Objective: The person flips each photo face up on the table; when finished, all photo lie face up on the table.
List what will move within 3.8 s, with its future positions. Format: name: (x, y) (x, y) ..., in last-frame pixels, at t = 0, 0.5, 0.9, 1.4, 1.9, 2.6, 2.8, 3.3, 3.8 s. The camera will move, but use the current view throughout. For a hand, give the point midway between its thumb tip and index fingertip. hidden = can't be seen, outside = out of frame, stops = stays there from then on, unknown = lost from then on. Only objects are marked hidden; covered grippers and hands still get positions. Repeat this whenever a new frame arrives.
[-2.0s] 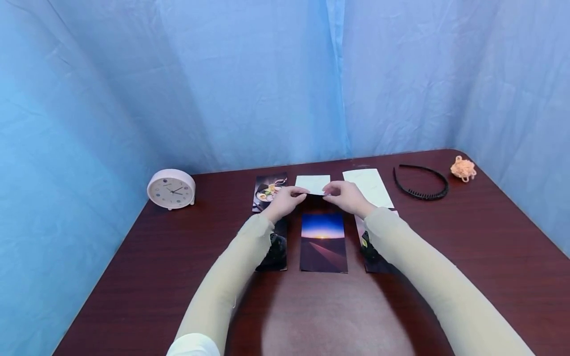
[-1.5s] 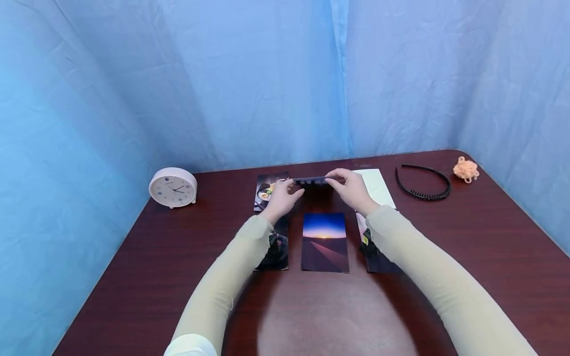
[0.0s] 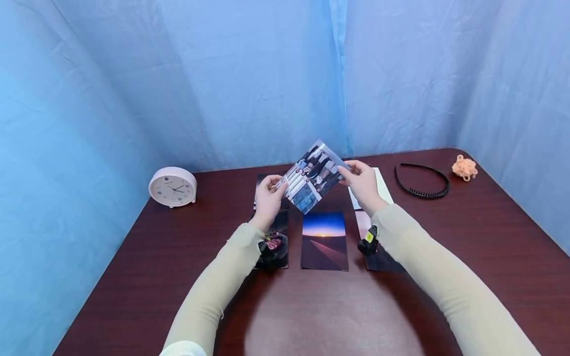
photo of people in business suits: (313, 177) (310, 192) (304, 201) (300, 214) (304, 222) (310, 202) (310, 198) (316, 183) (317, 180)
left hand: (290, 181) (288, 183) (285, 182) (290, 183) (294, 184) (276, 174) (278, 177) (298, 188) (302, 192)
right hand: (342, 166) (349, 170) (342, 177) (323, 202) (321, 214) (329, 201) (331, 198) (336, 188) (337, 185)

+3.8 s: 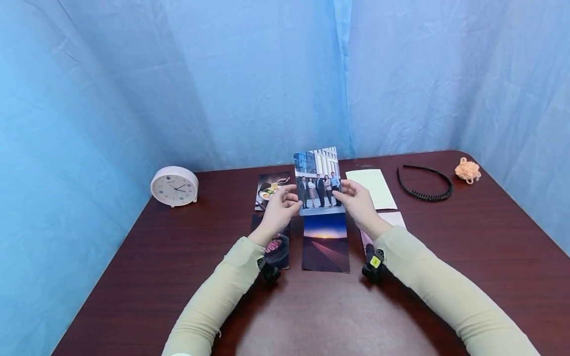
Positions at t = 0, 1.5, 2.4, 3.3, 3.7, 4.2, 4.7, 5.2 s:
left hand: (304, 193) (306, 189) (309, 196) (309, 197) (316, 191) (331, 188) (347, 192) (351, 191)
right hand: (339, 186) (339, 190) (342, 197) (347, 194) (360, 187) (380, 188) (385, 193) (384, 193)

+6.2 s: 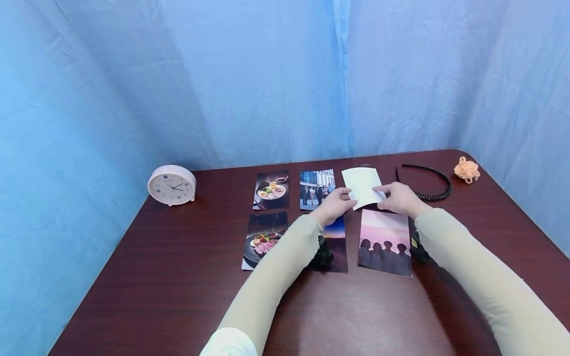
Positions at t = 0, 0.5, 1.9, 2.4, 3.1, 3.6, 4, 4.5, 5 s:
family portrait photo: (364, 188) (364, 187) (369, 174) (368, 165) (355, 161) (348, 166) (342, 175) (338, 199) (332, 220)
left hand: (359, 195) (362, 199) (350, 173) (339, 177) (337, 180) (329, 179) (322, 183) (316, 193) (313, 198)
right hand: (380, 196) (379, 198) (389, 171) (385, 168) (370, 167) (365, 173) (379, 170) (373, 174) (354, 193)

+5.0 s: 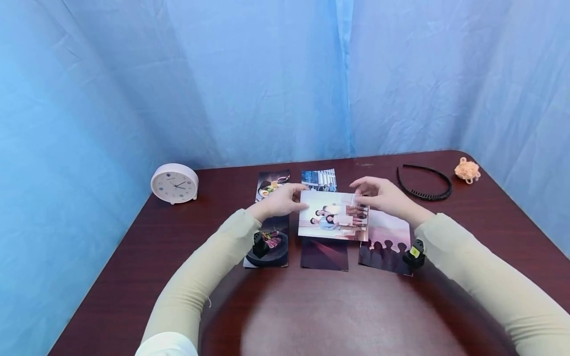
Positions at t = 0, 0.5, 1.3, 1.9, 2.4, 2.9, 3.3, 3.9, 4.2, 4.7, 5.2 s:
family portrait photo: (334, 216) (334, 218) (342, 191) (345, 176) (347, 174) (359, 175) (365, 177) (364, 183) stops
left hand: (314, 197) (316, 194) (303, 176) (333, 189) (335, 186) (346, 186) (352, 189) stops
right hand: (355, 192) (355, 203) (366, 188) (368, 181) (370, 181) (381, 182) (386, 181) (385, 190) (386, 192) (388, 192) (392, 192)

